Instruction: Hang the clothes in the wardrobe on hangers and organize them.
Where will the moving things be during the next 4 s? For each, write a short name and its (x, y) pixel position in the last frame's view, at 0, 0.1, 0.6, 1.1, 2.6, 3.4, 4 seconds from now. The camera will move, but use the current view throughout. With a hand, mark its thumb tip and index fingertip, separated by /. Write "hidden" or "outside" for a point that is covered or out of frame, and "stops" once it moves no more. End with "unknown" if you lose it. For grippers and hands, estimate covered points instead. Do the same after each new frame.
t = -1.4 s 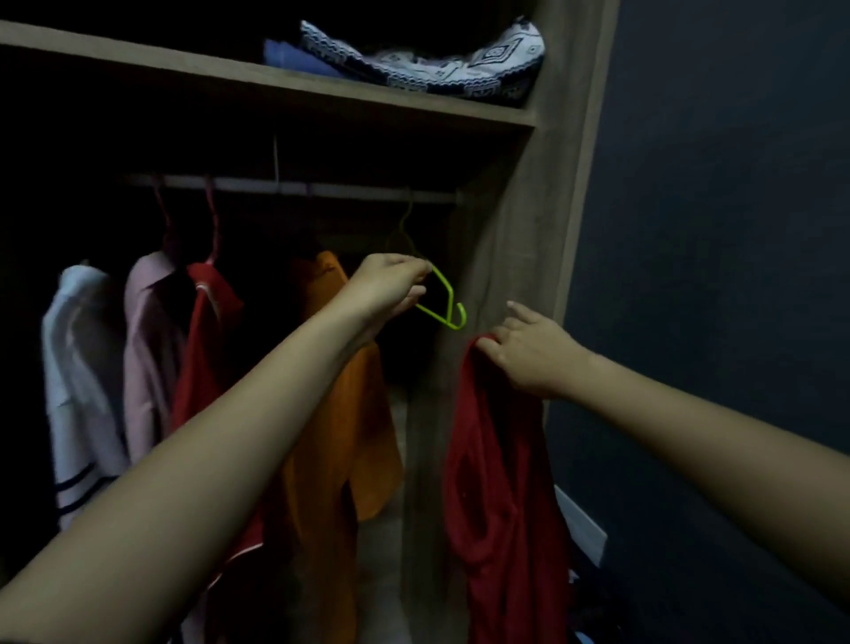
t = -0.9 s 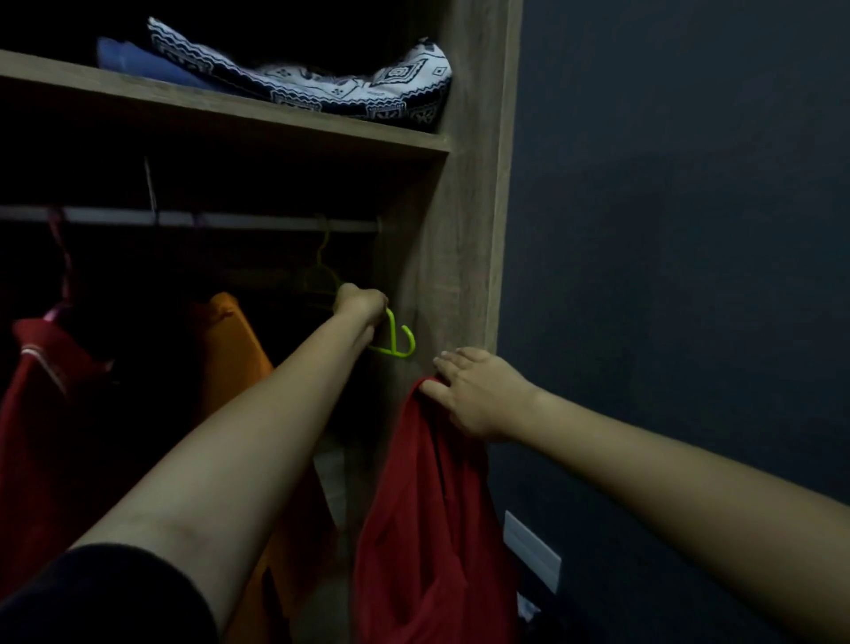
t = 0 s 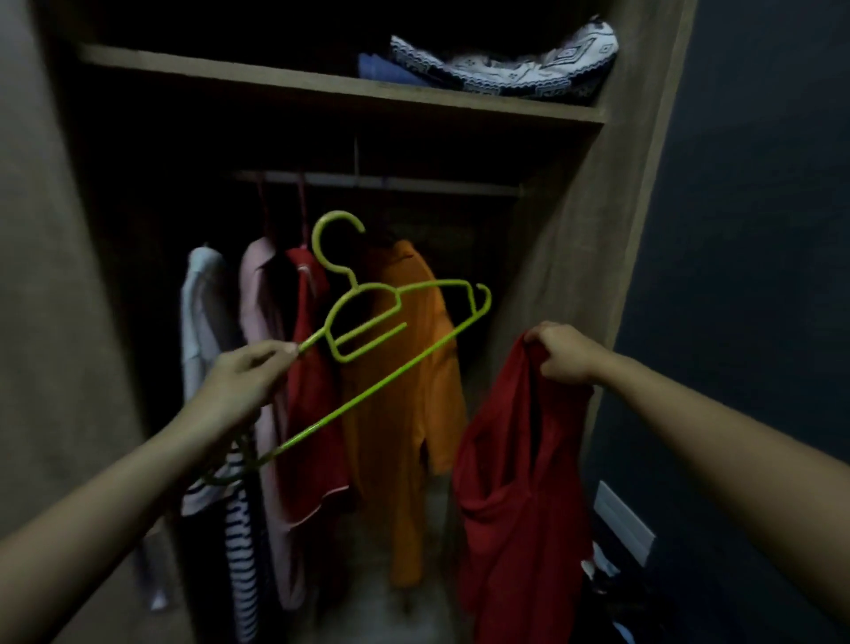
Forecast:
lime green plastic hanger: (368, 335) (332, 380) (343, 479) (281, 491) (304, 448) (339, 421) (359, 401)
red polo shirt: (523, 491) (512, 501) (420, 640) outside outside outside outside
left hand: (294, 344)/(307, 358) (243, 394)/(260, 411) (253, 469)/(264, 486) outside/(349, 620) (163, 447)/(168, 437) (128, 432)/(146, 431) (179, 415)/(194, 413)
right hand: (546, 367)/(526, 347) (529, 373)/(512, 340) (379, 433)/(361, 393) (297, 396)/(343, 397) (496, 382)/(472, 409) (497, 378)/(481, 389) (443, 380)/(439, 363)

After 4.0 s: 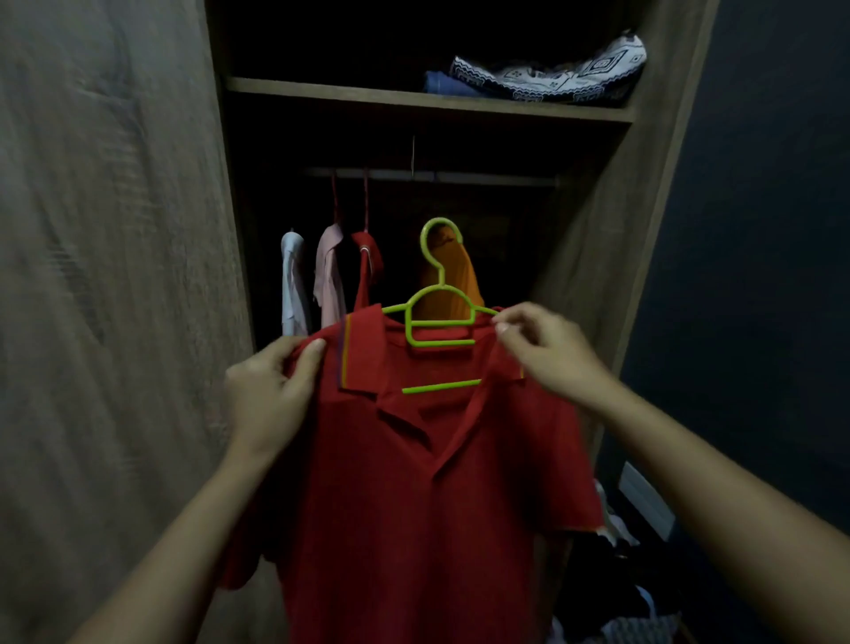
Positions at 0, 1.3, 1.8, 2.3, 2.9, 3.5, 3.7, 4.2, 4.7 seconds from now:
lime green plastic hanger: (441, 332) (518, 236) (503, 218) (500, 213) (500, 213) (500, 213) hidden hidden hidden
red polo shirt: (422, 498) (548, 328) (534, 310) (526, 309) stops
orange shirt: (454, 276) (470, 332) (478, 315) (456, 306) (454, 316) (465, 324) stops
red shirt with white trim: (368, 270) (368, 270) (368, 270) (368, 270) (393, 322) (395, 350) stops
wooden sliding wardrobe door: (117, 325) (117, 325) (117, 325) (117, 325) (117, 325) (117, 325) (117, 325) (182, 395) (219, 369)
left hand: (320, 339)/(320, 343) (481, 262)/(452, 241) (485, 262)/(454, 239) (419, 220)/(411, 213) (387, 272)/(369, 246) (320, 235)/(302, 206) (263, 305)/(243, 271) (229, 413)/(222, 374) (256, 418)/(275, 379)
right hand: (495, 326)/(492, 315) (549, 257)/(527, 241) (524, 230)/(517, 230) (461, 234)/(469, 211) (464, 266)/(468, 228) (374, 338)/(369, 300) (317, 431)/(305, 393) (266, 532)/(245, 509) (295, 524)/(276, 506)

